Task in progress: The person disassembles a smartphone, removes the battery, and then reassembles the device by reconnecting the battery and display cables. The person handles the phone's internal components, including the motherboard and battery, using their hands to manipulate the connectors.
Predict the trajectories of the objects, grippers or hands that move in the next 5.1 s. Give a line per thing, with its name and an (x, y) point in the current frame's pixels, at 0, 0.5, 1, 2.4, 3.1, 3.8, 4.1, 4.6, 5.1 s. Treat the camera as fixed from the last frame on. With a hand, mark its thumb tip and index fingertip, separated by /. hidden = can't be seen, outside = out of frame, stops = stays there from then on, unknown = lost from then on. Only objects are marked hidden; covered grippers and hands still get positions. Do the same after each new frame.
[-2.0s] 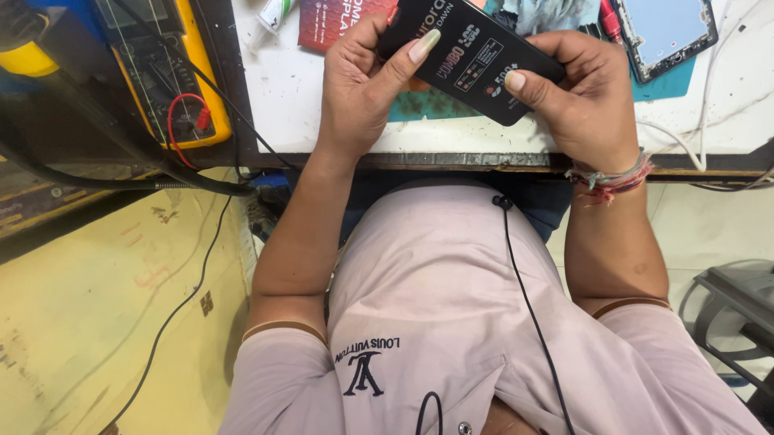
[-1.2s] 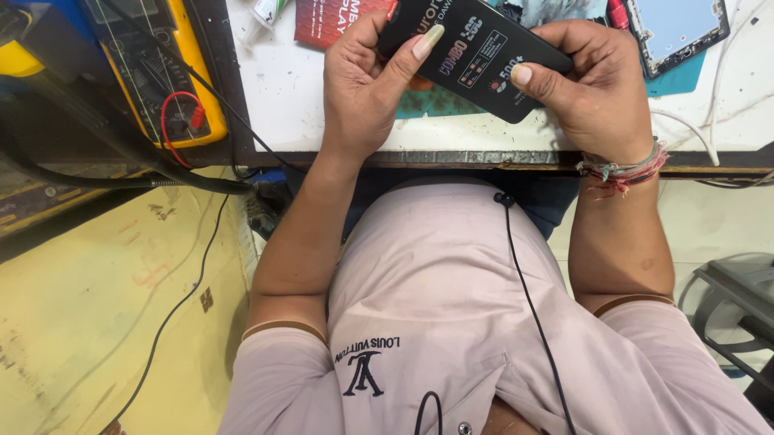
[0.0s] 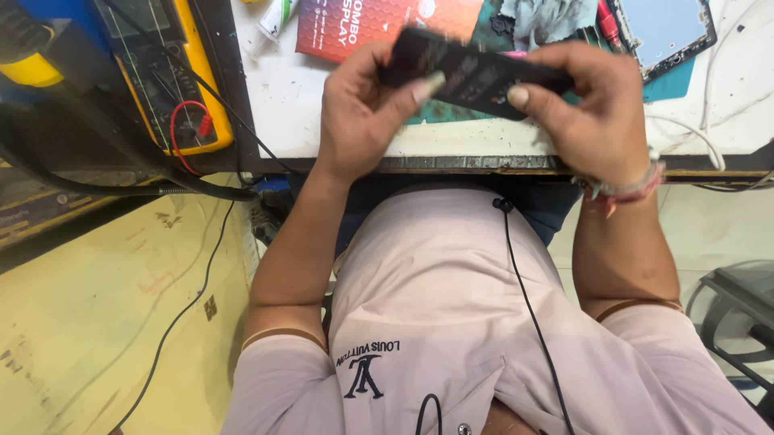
opened black smartphone: (476, 76) (482, 149) (480, 155) (419, 27) (408, 23) (409, 27) (427, 26) (478, 33) (478, 57)
orange Aurora display envelope: (375, 22) (375, 22) (375, 22) (375, 22) (375, 22) (433, 67) (470, 79) (453, 9) (453, 9)
white charging cable: (692, 128) (692, 128) (692, 128) (692, 128) (692, 128) (692, 128) (692, 128) (758, 91) (725, 47)
pink plastic tool: (514, 54) (514, 54) (514, 54) (514, 54) (543, 16) (577, 19) stops
left hand: (428, 84)/(425, 62) (426, 150)/(426, 140) (432, 160)/(433, 143) (395, 47)/(395, 40) (389, 41)/(390, 33) (385, 37)/(387, 21) (400, 43)/(401, 24) (444, 57)/(447, 38) (426, 69)/(425, 28)
right hand: (513, 93)/(519, 73) (554, 151)/(538, 153) (547, 159)/(537, 153) (509, 114)/(524, 104) (542, 67)/(547, 46) (451, 91)/(474, 31) (522, 103)/(541, 42) (543, 90)/(594, 37) (515, 85)/(515, 67)

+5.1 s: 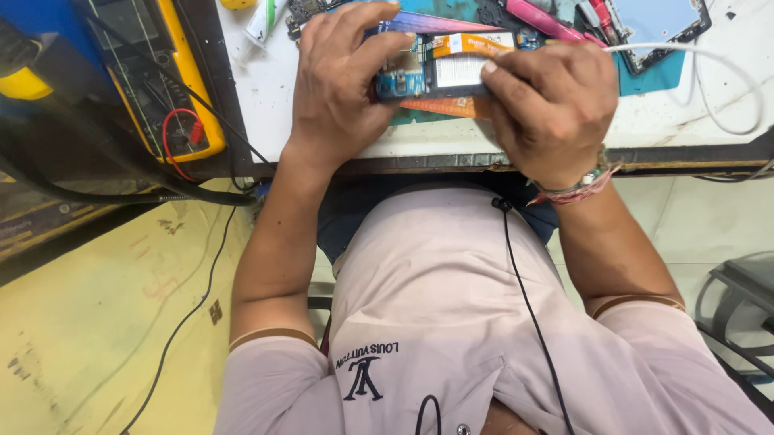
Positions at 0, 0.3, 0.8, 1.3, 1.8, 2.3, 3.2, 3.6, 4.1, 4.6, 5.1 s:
opened black smartphone: (457, 64) (446, 62) (447, 62) (447, 62) (446, 61) (448, 62) (447, 66) (441, 69) (436, 51) stops
white charging cable: (695, 50) (666, 70) (656, 87) (658, 92) (683, 113) (657, 27) (647, 35) (644, 64) stops
grey display panel with orange flex cable: hidden hidden hidden hidden hidden hidden hidden hidden (480, 95) (494, 112) (494, 119)
left hand: (409, 77)/(404, 38) (421, 121)/(388, 26) (422, 115)/(392, 27) (424, 116)/(393, 26) (431, 119)/(394, 29) (426, 112)/(395, 23) (427, 111)/(396, 24) (426, 114)/(391, 30) (400, 120)/(414, 84) (405, 114)/(423, 100) (408, 120)/(423, 95)
right hand: (495, 91)/(493, 74) (467, 111)/(482, 87) (478, 114)/(488, 100) (482, 112)/(496, 108) (542, 96)/(554, 91) (594, 60)/(618, 35) (596, 47)/outside (561, 51)/outside (517, 134)/(553, 78) (508, 168)/(598, 95) (509, 176)/(592, 115)

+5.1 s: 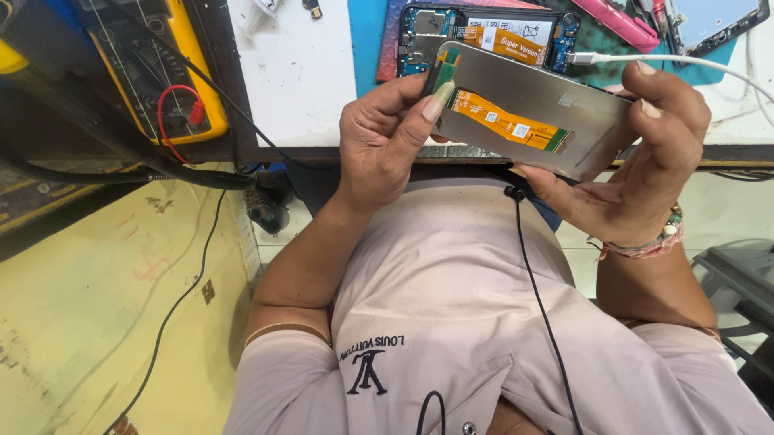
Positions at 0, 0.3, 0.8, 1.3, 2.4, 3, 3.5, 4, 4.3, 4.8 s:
opened black smartphone: (490, 35) (490, 35) (490, 35) (490, 35) (488, 43) (495, 48) (494, 67) (475, 23) (474, 24) (519, 19)
white charging cable: (695, 62) (695, 62) (695, 62) (695, 62) (695, 62) (711, 59) (727, 55) outside stops
grey display panel with orange flex cable: (532, 111) (524, 121) (504, 157) (498, 157) hidden outside stops
left hand: (431, 107)/(448, 79) (436, 121)/(448, 101) (459, 155)/(469, 141) (466, 155)/(464, 153) (471, 101)/(465, 54) (478, 108)/(450, 33) (445, 116)/(450, 48) outside/(400, 9) outside/(376, 19) (432, 34)/(435, 8)
right hand: (531, 168)/(638, 111) (519, 180)/(616, 107) (520, 183)/(535, 161) (514, 192)/(520, 165) unknown

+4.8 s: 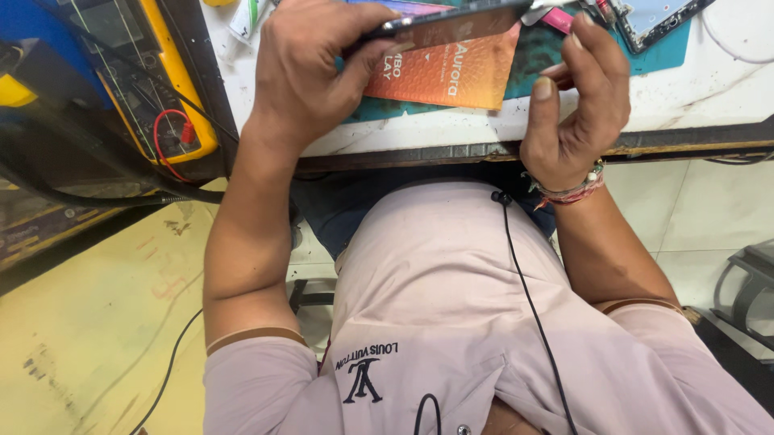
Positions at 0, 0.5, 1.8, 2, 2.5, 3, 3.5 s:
opened black smartphone: (441, 27) (439, 66) (410, 55) (397, 61) (398, 63) (423, 67) (401, 62)
white charging cable: (732, 53) outside (580, 22) (574, 25) (573, 43) (594, 52) (579, 43)
left hand: (384, 46)/(382, 22) (390, 80)/(400, 62) (412, 104)/(382, 46) (411, 100)/(379, 48) (411, 100)/(380, 48) (412, 101)/(383, 49) (418, 97)/(383, 38)
right hand: (546, 78)/(569, 39) (543, 34)/(523, 22) (401, 48)/(402, 37) (405, 51)/(400, 41) (406, 54)/(408, 42) (393, 29)/(396, 15) (413, 57)/(411, 50)

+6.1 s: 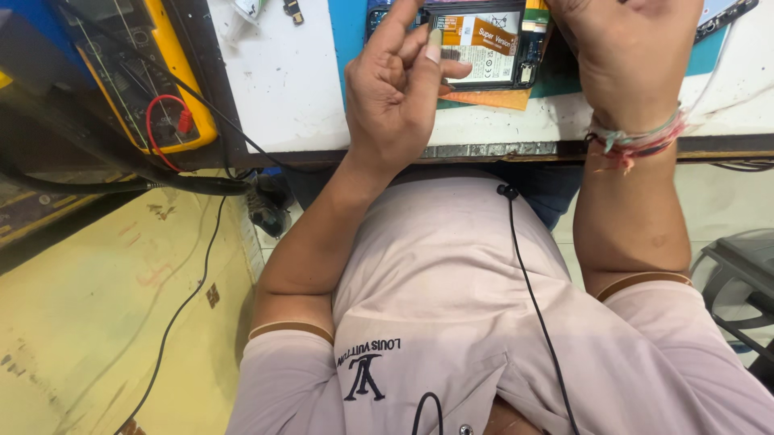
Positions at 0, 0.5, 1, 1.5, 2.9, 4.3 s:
opened black smartphone: (466, 46) (466, 46) (466, 46) (466, 46) (466, 46) (430, 96)
white charging cable: (714, 79) (707, 91) (707, 90) (706, 92) (706, 101) (678, 120)
grey display panel with orange flex cable: (538, 12) (586, 9) (594, 5) (593, 5) (596, 15) (592, 35)
left hand: (431, 49)/outside (429, 45)/outside (428, 48)/(442, 1) (428, 48)/(442, 4) (436, 77)/(423, 9) (457, 126)/(466, 114)
right hand: outside/(555, 3) outside outside (512, 1)/outside (563, 22)/outside (442, 161)/(482, 88)

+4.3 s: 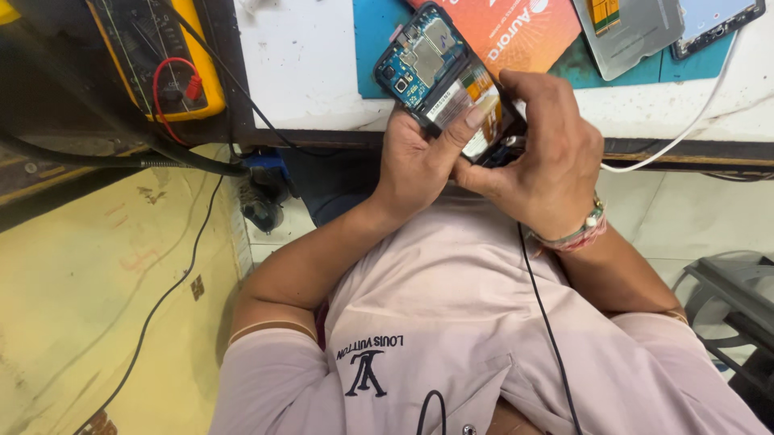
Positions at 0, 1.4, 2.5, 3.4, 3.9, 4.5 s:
opened black smartphone: (450, 87) (489, 150) (512, 191) (500, 150) (494, 137) (478, 163)
white charging cable: (699, 116) (692, 110) (689, 102) (681, 102) (687, 104) (691, 103)
left hand: (476, 116)/(485, 106) (507, 190)/(504, 150) (500, 188)/(513, 141) (498, 189)/(492, 123) (500, 191)/(486, 122) (492, 183)/(490, 151)
right hand: (459, 152)/(507, 78) (515, 150)/(533, 124) (520, 181)/(544, 139) (514, 152)/(531, 107) (503, 138)/(552, 87) (506, 118)/(527, 68)

